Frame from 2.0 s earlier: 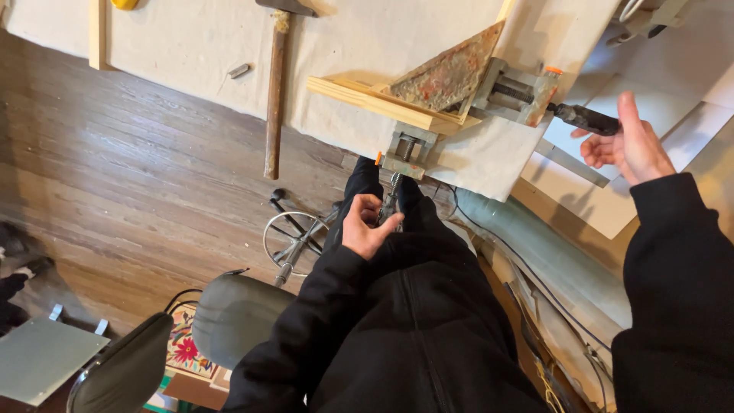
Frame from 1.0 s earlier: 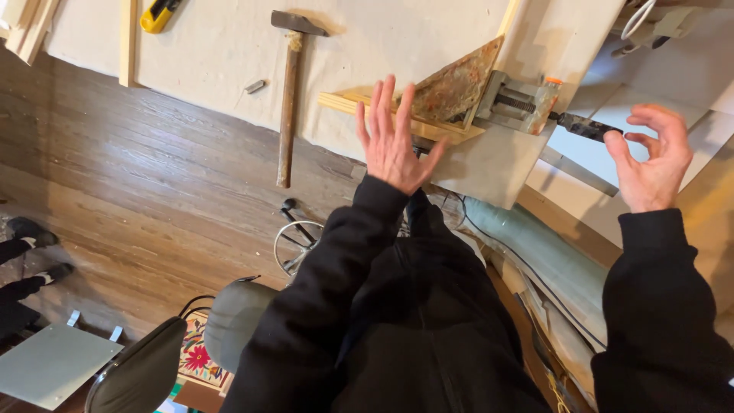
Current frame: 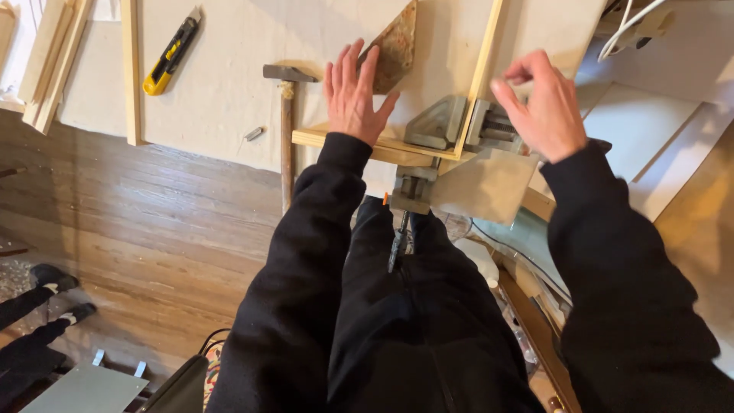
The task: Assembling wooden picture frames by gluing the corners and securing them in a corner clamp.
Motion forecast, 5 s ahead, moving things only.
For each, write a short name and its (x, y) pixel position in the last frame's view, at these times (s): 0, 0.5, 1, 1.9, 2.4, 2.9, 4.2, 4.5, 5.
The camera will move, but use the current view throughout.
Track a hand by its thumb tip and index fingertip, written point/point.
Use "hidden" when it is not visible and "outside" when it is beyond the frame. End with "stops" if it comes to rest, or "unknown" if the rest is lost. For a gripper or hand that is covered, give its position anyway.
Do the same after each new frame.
mottled triangular slab: (391, 52) (393, 74) stops
L-shaped wooden frame half: (479, 75) (480, 83) (374, 258) outside (142, 334) (112, 151) (26, 115) stops
L-shaped wooden frame half: (132, 67) (132, 67) (132, 67) (132, 67) (132, 67) (132, 67) (132, 67) (145, 70) (148, 66)
left hand: (396, 94)/(373, 45) (413, 178)/(411, 133) (347, 280)/(330, 261) (302, 410)/outside (187, 324)/(153, 323) (163, 207)/(145, 203) (139, 192)/(112, 186) (147, 135)/(93, 117) (161, 136)/(133, 113)
right hand: (498, 85)/(516, 78) (484, 65)/(503, 48) (455, 191)/(456, 191) (339, 402)/(316, 384) (298, 336)/(294, 335) (283, 282)/(284, 278) (188, 176)/(171, 166) (222, 236)/(217, 224) (232, 240)/(227, 229)

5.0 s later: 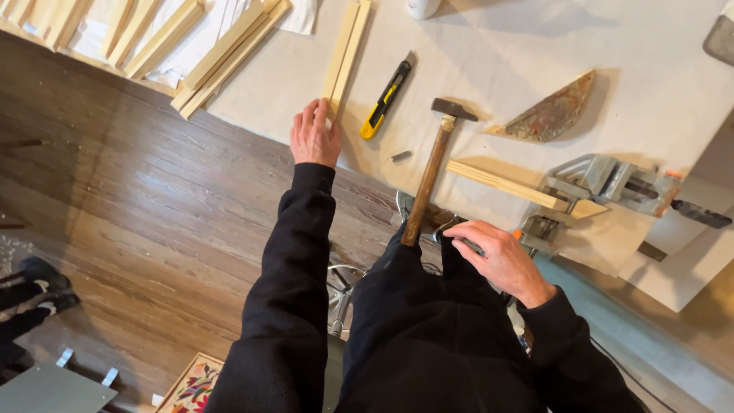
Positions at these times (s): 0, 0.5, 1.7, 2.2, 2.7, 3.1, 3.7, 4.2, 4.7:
L-shaped wooden frame half: (337, 57) (322, 77) stops
left hand: (336, 126)/(324, 98) (393, 172)/(396, 147) outside outside outside outside outside outside outside
right hand: (454, 245)/(449, 234) (464, 249)/(476, 252) (458, 252)/(460, 250) (453, 244)/(456, 242) (454, 241)/(457, 240) (455, 239)/(457, 238) stops

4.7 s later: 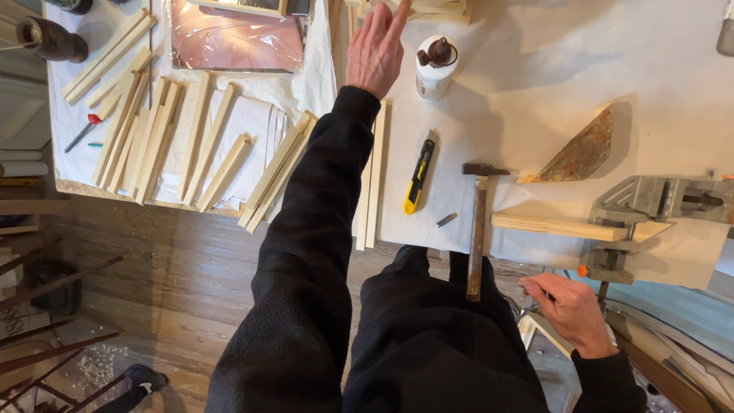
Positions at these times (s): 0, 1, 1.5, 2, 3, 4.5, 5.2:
pale wooden frame piece: (273, 170) (273, 170) (273, 170) (273, 170) (273, 170) (273, 170) (312, 147)
left hand: (390, 35)/outside (397, 16)/outside (386, 8)/outside unknown
right hand: (526, 285)/(527, 281) (523, 279)/(524, 276) (525, 279)/(525, 274) (524, 278)/(526, 276) (533, 295)/(534, 290) (388, 241)/(390, 219) (362, 223)/(363, 200)

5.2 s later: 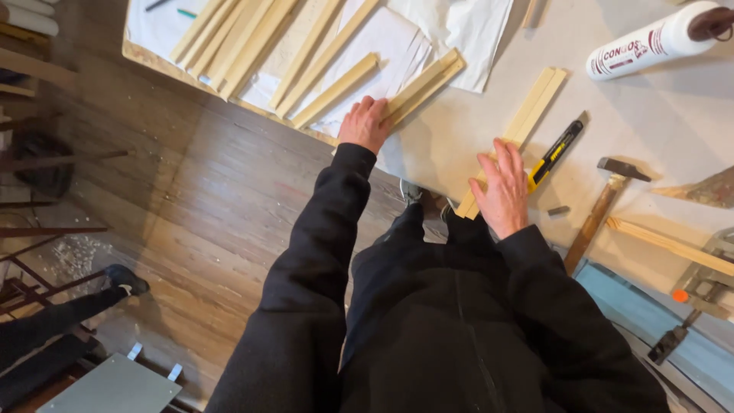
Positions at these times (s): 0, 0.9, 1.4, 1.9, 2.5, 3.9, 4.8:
pale wooden frame piece: (415, 87) (419, 91) (411, 104) stops
short wooden frame piece: (335, 91) (335, 91) (335, 91) (347, 75) (346, 84) stops
long wooden frame piece: (329, 55) (329, 55) (329, 55) (349, 48) (352, 58) stops
long wooden frame piece: (309, 49) (309, 49) (309, 49) (318, 48) (339, 51) stops
pale wooden frame piece: (259, 46) (259, 46) (259, 46) (259, 46) (259, 46) (305, 35) (301, 34)
left hand: (387, 121)/(383, 100) (414, 133)/(404, 101) (372, 104)/(354, 81) (343, 86)/(336, 76) (338, 81)/(313, 55) (265, 71)/(263, 63) (283, 73)/(274, 63)
right hand: (470, 180)/(480, 157) (452, 178)/(453, 162) (446, 182)/(446, 163) stops

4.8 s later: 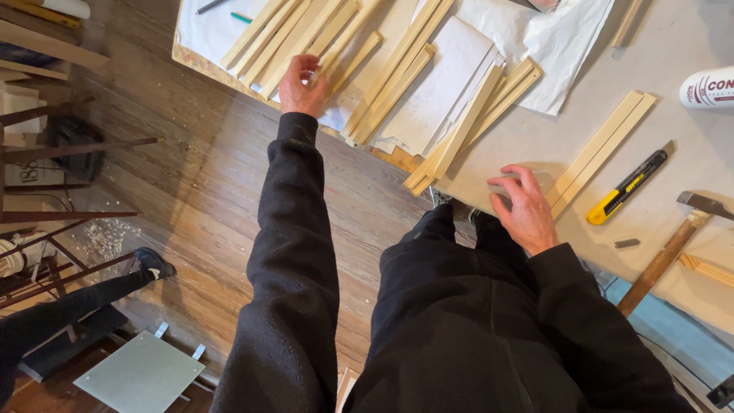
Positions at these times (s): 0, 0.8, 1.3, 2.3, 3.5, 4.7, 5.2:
pale wooden frame piece: (347, 37) (330, 38) (324, 34) (340, 32) (358, 57) stops
bunch of wooden frame pieces: (259, 33) (259, 33) (259, 33) (259, 33) (259, 16) (299, 20) (309, 43)
left hand: (326, 76)/(317, 65) (316, 71)/(304, 59) (314, 66)/(306, 53) (345, 80)/(319, 46) (300, 51)/(282, 35) (293, 46)/(282, 27) (302, 35)/(291, 26)

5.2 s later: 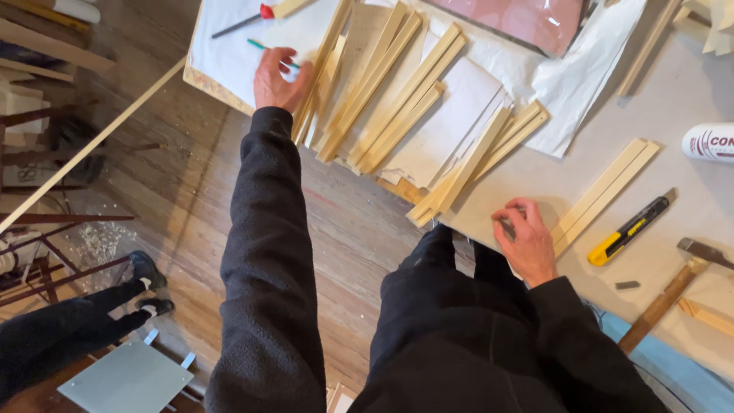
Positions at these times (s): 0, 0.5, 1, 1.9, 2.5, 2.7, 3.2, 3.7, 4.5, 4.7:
right hand: (496, 222)/(496, 216) (494, 225)/(496, 220) (493, 226)/(494, 222) (500, 226)/(501, 220) (495, 285)/(496, 272) (537, 317)/(537, 298) (642, 373)/(643, 354) outside outside outside

